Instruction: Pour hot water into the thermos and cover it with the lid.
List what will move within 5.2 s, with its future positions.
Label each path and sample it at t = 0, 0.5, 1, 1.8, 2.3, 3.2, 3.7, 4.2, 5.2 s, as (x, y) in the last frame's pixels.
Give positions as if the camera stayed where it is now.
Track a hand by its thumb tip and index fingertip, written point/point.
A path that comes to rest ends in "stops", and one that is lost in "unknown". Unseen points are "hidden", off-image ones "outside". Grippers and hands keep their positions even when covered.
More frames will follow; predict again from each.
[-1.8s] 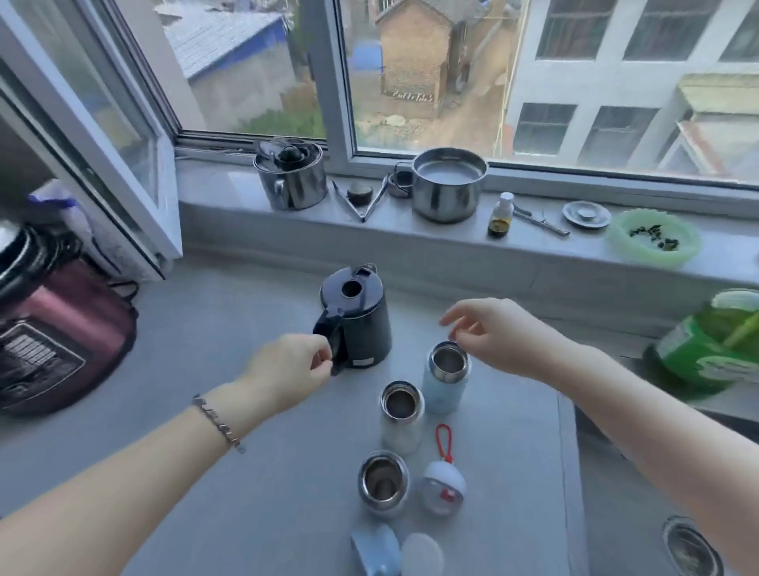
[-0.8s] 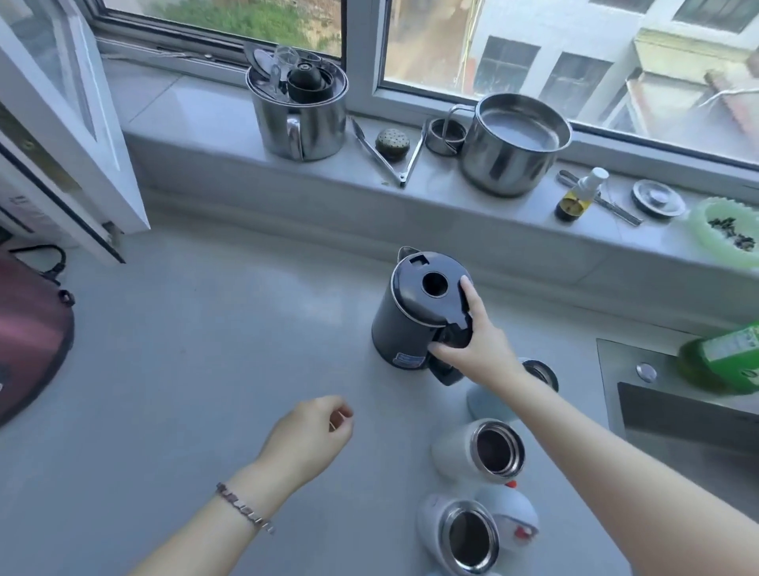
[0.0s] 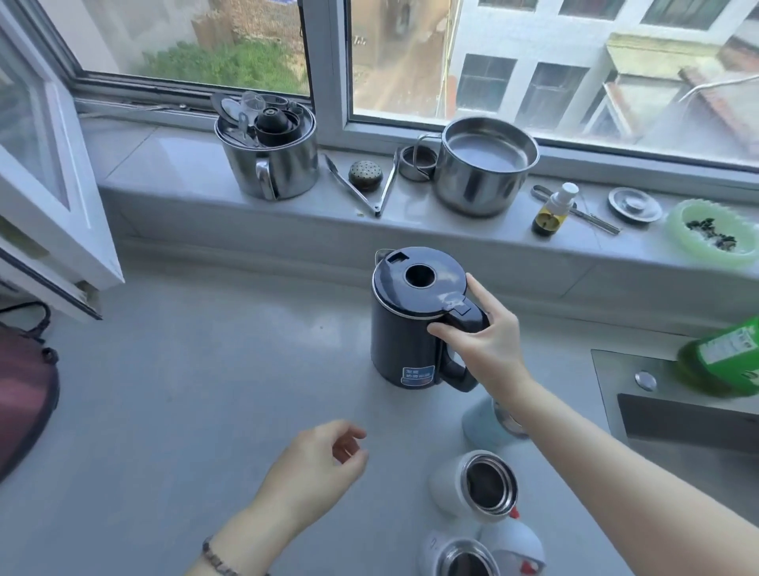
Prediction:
black electric kettle: (419, 318) (659, 426) outside outside outside outside outside outside outside
tall white thermos: (473, 485) (477, 485) (477, 478) (467, 478) (480, 486) (488, 495) (492, 502) (496, 508) (502, 522)
left hand: (366, 445)/(369, 437) (499, 531)/(488, 447) (495, 522)/(479, 449) (484, 515)/(466, 446) (487, 514)/(478, 448) stops
right hand: (430, 330)/(454, 276) (722, 482)/outside outside outside/(699, 528) outside/(726, 538) outside/(685, 505) outside/(694, 518) outside outside

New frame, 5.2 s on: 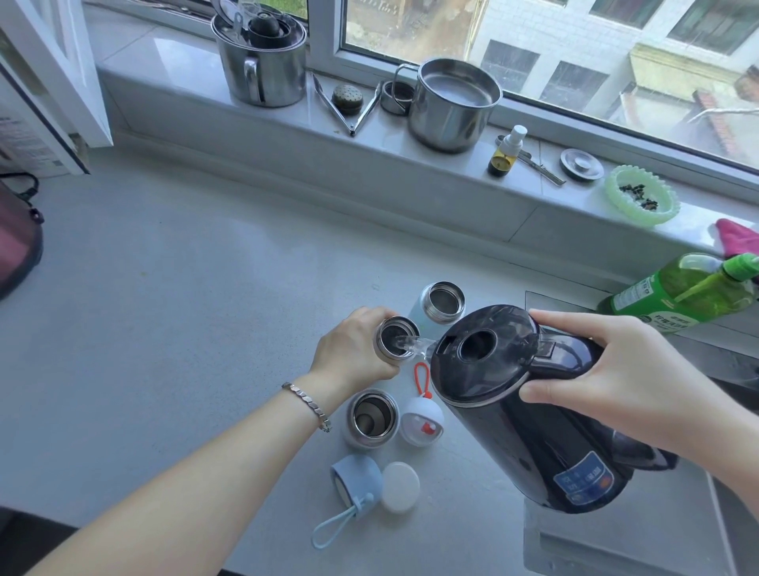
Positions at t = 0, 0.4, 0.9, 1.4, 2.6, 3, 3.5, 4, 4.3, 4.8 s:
black electric kettle: (528, 407) (522, 403) (494, 382) (518, 412) (510, 477) (526, 485) stops
tall white thermos: (395, 342) (395, 341) (379, 334) (360, 274) stops
short white patterned thermos: (371, 419) (371, 419) (371, 419) (371, 419) (384, 415) stops
left hand: (396, 363)/(399, 320) (397, 363)/(398, 321) (395, 347)/(377, 301) (378, 277)/(357, 246) (391, 444)/(386, 385) stops
right hand: (516, 400)/(523, 337) (513, 399)/(514, 343) (512, 414)/(537, 324) (527, 461)/(573, 371) (508, 494)/(500, 406) (517, 497)/(500, 409) (517, 493)/(502, 425) (508, 484)/(496, 418) (502, 486)/(483, 391) (504, 481)/(483, 386)

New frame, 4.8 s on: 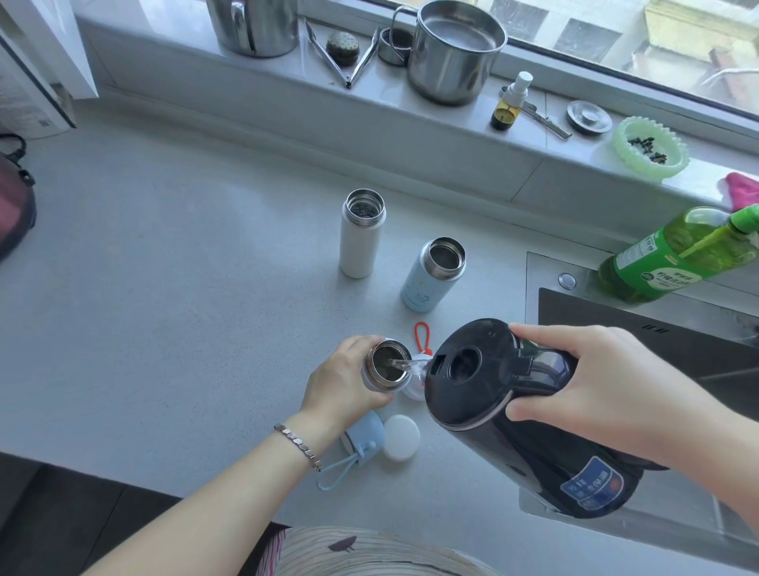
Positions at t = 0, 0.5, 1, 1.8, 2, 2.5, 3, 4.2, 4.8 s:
black electric kettle: (527, 418) (526, 417) (524, 416) (502, 380) (520, 383) (541, 387) (541, 381) (543, 393) (550, 387)
short white patterned thermos: (385, 368) (385, 368) (384, 368) (327, 276) (313, 274) stops
light blue thermos: (434, 274) (434, 274) (434, 274) (434, 274) (434, 274) (437, 271) (395, 309) (396, 356) (394, 356)
left hand: (391, 393)/(386, 338) (392, 393)/(386, 338) (393, 392)/(386, 338) (352, 282)/(315, 253) (335, 282)/(296, 250) (452, 284)/(406, 226) (422, 339)/(399, 284) (405, 386)/(398, 328) (403, 387)/(398, 328)
right hand: (501, 413)/(483, 327) (503, 410)/(481, 324) (499, 408)/(476, 326) (512, 416)/(541, 338) (531, 418)/(554, 335) (540, 428)/(579, 343) (546, 424)/(569, 332) (509, 385)/(481, 301) (508, 379)/(481, 294)

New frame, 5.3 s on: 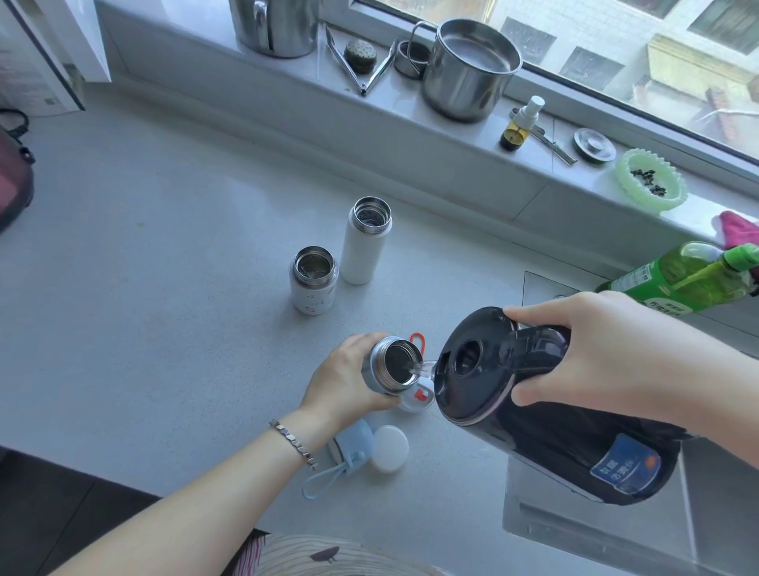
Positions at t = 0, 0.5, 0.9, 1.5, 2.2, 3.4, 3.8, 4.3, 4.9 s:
black electric kettle: (551, 406) (552, 403) (549, 397) (547, 392) (541, 385) (513, 377) (498, 399) (474, 226) (433, 221)
light blue thermos: (390, 366) (389, 365) (387, 366) (386, 365) (385, 365) (383, 364) (369, 360) (366, 347) (362, 352)
left hand: (398, 399)/(397, 339) (395, 398)/(394, 339) (396, 399)/(397, 341) (394, 399)/(393, 340) (394, 397)/(391, 338) (393, 396)/(390, 340) (385, 390)/(368, 334) (378, 381)/(367, 328) (373, 385)/(363, 324)
right hand: (506, 399)/(479, 310) (499, 391)/(474, 301) (493, 386)/(470, 299) (478, 384)/(455, 297) (468, 390)/(446, 311) (459, 370)/(435, 292) (529, 425)/(539, 343) (481, 239)/(507, 212) (447, 329)/(457, 299)

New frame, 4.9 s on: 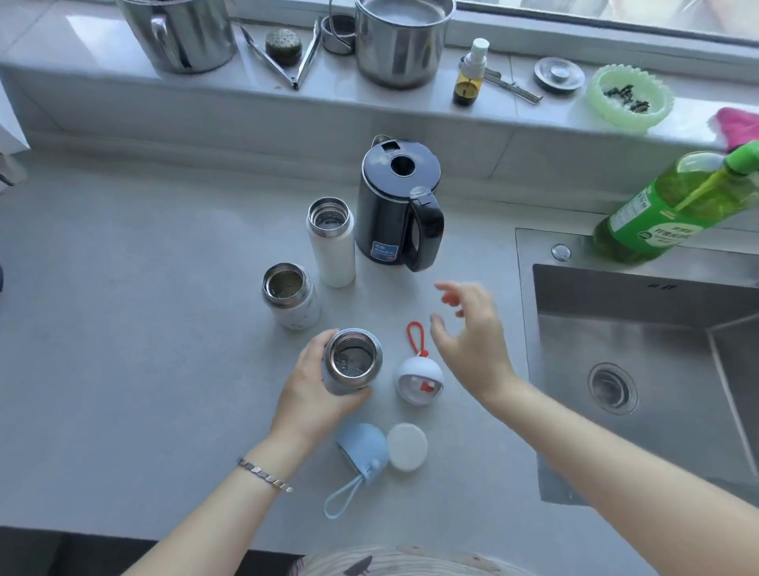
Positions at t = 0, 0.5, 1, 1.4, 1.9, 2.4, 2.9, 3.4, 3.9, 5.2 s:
light blue thermos: (351, 362) (353, 367) (351, 368) (335, 371) (357, 371) (364, 380) (370, 396) (367, 386) (370, 390) (386, 298)
light blue lid with strap: (363, 449) (359, 452) (450, 405) (351, 351) (383, 356) (391, 369) (399, 385) (398, 380) (392, 386) (395, 259)
left hand: (371, 392)/(346, 332) (299, 432)/(276, 385) (359, 416)/(331, 342) (370, 392)/(349, 341) (385, 401)/(374, 334) (406, 412)/(394, 353) (398, 430)/(388, 362) (398, 424)/(389, 348) (414, 422)/(400, 363) (296, 340)/(262, 311)
right hand: (434, 317)/(436, 283) (376, 499)/(354, 437) (444, 454)/(421, 372) (374, 378)/(321, 337) (403, 383)/(349, 345) (383, 402)/(376, 327) (368, 368)/(417, 357) (393, 408)/(368, 331) (367, 364)/(371, 333) (369, 268)/(388, 238)

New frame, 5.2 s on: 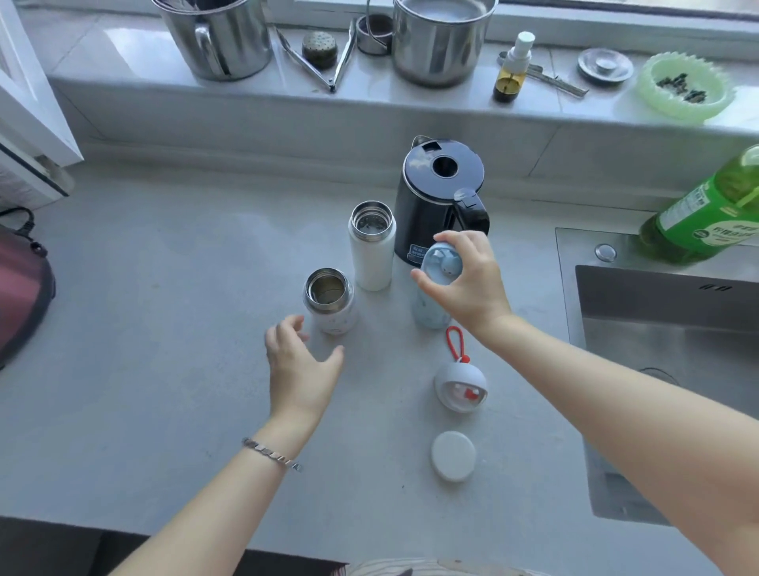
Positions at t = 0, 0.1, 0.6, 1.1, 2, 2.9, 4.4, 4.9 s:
short white patterned thermos: (330, 300) (330, 300) (328, 299) (381, 379) (437, 403) hidden (433, 371) (459, 423)
light blue lid with strap: (442, 264) (446, 266) (459, 267) stops
white domed lid with red loop: (460, 386) (460, 386) (454, 380) (482, 364) (475, 398) (463, 408) (477, 358) (512, 376)
left hand: (339, 346)/(305, 316) (343, 338)/(276, 309) (357, 312)/(320, 281) (409, 411)/(377, 358) (479, 432)/(465, 371) (460, 447)/(454, 386) (489, 405)/(460, 340) (492, 457)/(491, 371)
right hand: (414, 273)/(433, 242) (415, 278)/(439, 242) (430, 402)/(449, 352) (450, 388)/(477, 335) (448, 401)/(453, 343) (439, 428)/(466, 372) (432, 393)/(448, 298) (498, 430)/(467, 349)

